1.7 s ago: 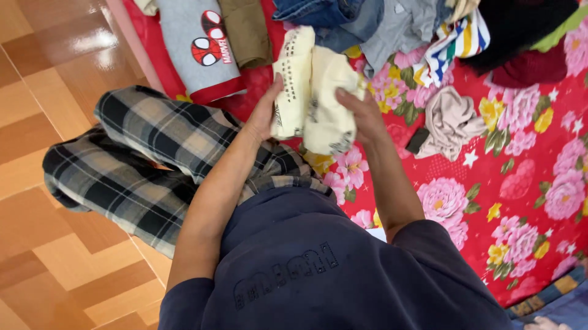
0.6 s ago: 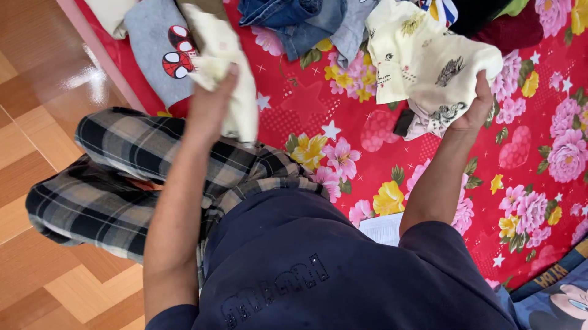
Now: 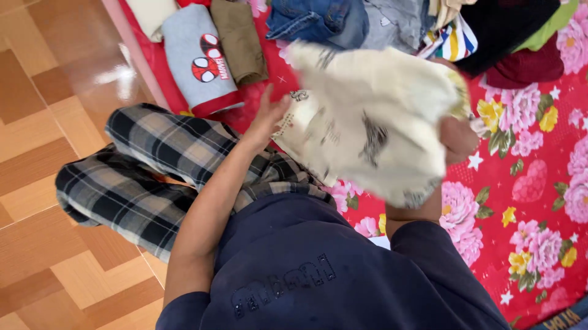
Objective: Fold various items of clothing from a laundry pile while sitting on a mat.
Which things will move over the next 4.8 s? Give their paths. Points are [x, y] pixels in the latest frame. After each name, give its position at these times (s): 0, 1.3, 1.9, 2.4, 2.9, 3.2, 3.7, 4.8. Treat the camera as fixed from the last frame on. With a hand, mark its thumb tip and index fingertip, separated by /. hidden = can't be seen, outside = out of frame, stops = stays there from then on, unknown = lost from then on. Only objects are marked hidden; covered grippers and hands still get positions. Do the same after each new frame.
cream printed shirt: [381, 115] [271, 89] [292, 98] [393, 69] [420, 88] [331, 72] [300, 68] [302, 65]
left hand: [290, 106]/[282, 90] [242, 80]/[241, 65] [249, 89]/[235, 69] [278, 60]/[279, 51] [338, 103]/[338, 85] [267, 64]/[262, 67] [221, 57]/[218, 48] [196, 64]/[189, 65]
right hand: [465, 88]/[447, 55] [280, 89]/[275, 79] [326, 59]/[324, 56] [486, 22]/[485, 20] outside outside unknown

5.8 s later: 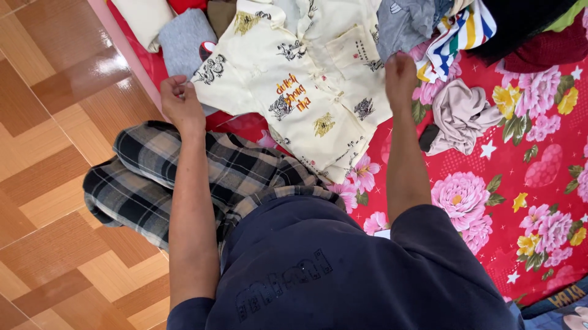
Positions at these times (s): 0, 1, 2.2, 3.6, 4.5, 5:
cream printed shirt: [308, 78] [309, 66] [292, 89] [292, 85] [288, 87] [338, 85]
left hand: [190, 84]/[182, 78] [194, 85]/[191, 87] [263, 63]/[265, 61] [217, 81]/[205, 62] [254, 75]/[260, 41] [282, 106]/[284, 66]
right hand: [390, 58]/[395, 59] outside [356, 127]/[359, 110] [291, 143]/[297, 133] [349, 62]/[338, 62] outside

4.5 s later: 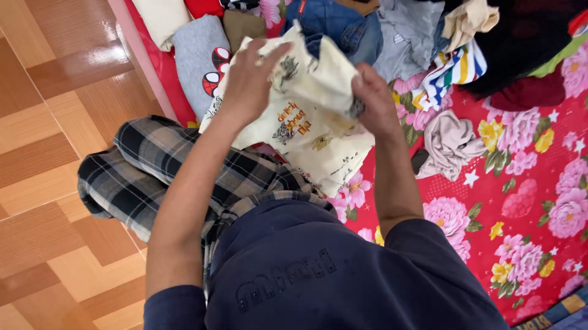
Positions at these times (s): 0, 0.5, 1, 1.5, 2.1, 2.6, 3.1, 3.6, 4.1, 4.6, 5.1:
cream printed shirt: [301, 96] [351, 100] [249, 69] [234, 82] [275, 79] [300, 107] [248, 84] [270, 87] [252, 84] [278, 44] [288, 105]
left hand: [269, 81]/[280, 50] [292, 114]/[299, 76] [188, 52]/[191, 21] [208, 78]/[180, 65] [309, 157]/[317, 138] [325, 157]/[326, 136] [220, 46]/[207, 32] [253, 93]/[241, 88] [247, 83]/[255, 80] [244, 37]/[228, 4] [334, 172]/[338, 152]
right hand: [364, 80]/[353, 78] [446, 32]/[423, 7] [354, 3]/[339, 3] [281, 117]/[275, 114] [262, 73]/[260, 47] [264, 81]/[262, 54] [294, 129]/[287, 86] [260, 72]/[272, 41] [270, 88]/[270, 84] [405, 32]/[414, 34] [283, 89]/[275, 78]

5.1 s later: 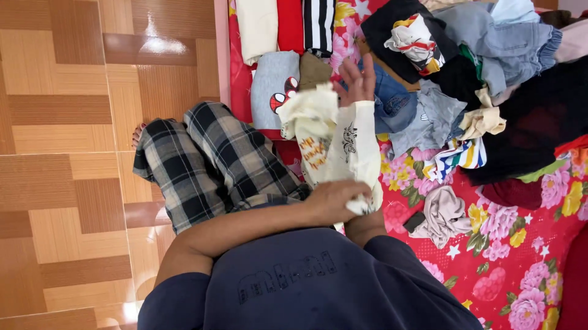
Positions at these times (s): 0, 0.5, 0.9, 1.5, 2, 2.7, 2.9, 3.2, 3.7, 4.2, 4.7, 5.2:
cream printed shirt: [333, 142] [329, 127] [358, 114] [304, 88] [353, 159] [339, 116] [369, 108] [364, 149] [361, 117] [352, 92] [323, 113] [319, 111]
left hand: [357, 210]/[366, 194] [306, 115]/[289, 89] [311, 144]/[317, 128] [314, 124]/[320, 113] [351, 211]/[357, 209] [315, 137]/[313, 122] [317, 135]/[324, 125] [289, 104]/[302, 95] [251, 101]/[301, 102] [250, 66]/[268, 58] [259, 125]/[248, 97] [222, 99]/[225, 95]
right hand: [330, 128]/[325, 118] [357, 119]/[339, 108] [408, 116]/[385, 93] [305, 154]/[304, 141] [350, 97]/[346, 81] [359, 125]/[344, 125] [411, 118]/[382, 97] [423, 115]/[393, 91] [420, 135]/[394, 114] [439, 106]/[410, 83] [405, 133]/[387, 121] [430, 98]/[422, 93]

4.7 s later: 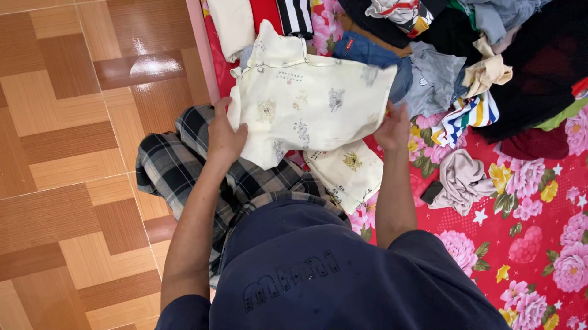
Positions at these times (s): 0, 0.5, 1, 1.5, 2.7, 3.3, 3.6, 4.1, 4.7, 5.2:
cream printed shirt: [308, 101] [296, 101] [148, 94] [225, 72] [254, 78] stops
cream printed shorts: [347, 171] [347, 171] [347, 171] [347, 171] [328, 116] [311, 130] [299, 133] [341, 136] [324, 107] [332, 117]
left hand: [244, 125]/[228, 99] [196, 107]/[199, 102] [143, 172]/[141, 167] [41, 115]/[53, 88] [311, 139]/[306, 127] [308, 119]/[306, 114] [309, 108]/[304, 101] [359, 211]/[363, 203] [273, 107]/[263, 101] [266, 115]/[265, 103]
right hand: [403, 104]/[382, 96] [418, 64]/[409, 60] [295, 143]/[285, 139] [392, 34]/[378, 21] [361, 102]/[372, 85] [328, 118]/[337, 109] [337, 120]/[335, 114] [342, 93]/[324, 81] [345, 110]/[329, 99] [363, 122]/[348, 107]

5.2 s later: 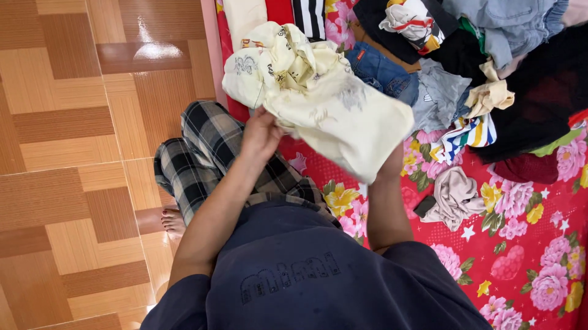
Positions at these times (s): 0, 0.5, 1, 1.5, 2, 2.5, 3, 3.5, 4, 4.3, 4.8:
cream printed shorts: [342, 119] [283, 106] [321, 138] [277, 105] [294, 178] [133, 37] [216, 114] [347, 67] [357, 119] [355, 126] [335, 142]
left hand: [275, 110]/[275, 98] [205, 91]/[215, 82] [343, 201]/[347, 194] [185, 87]/[204, 72] [279, 181]/[260, 182] [101, 104]/[82, 102] [178, 181]/[176, 174] [264, 100]/[238, 56] [334, 178]/[337, 163] [345, 157]/[350, 141] [362, 193]/[362, 183]
right hand: [371, 127]/[358, 111] [391, 88]/[394, 85] [297, 112]/[292, 91] [378, 94]/[375, 82] [316, 136]/[283, 142] [268, 62]/[270, 12] [262, 143]/[262, 132] [409, 104]/[454, 74] [367, 165]/[386, 151] [348, 167]/[351, 153] [329, 154]/[327, 149]

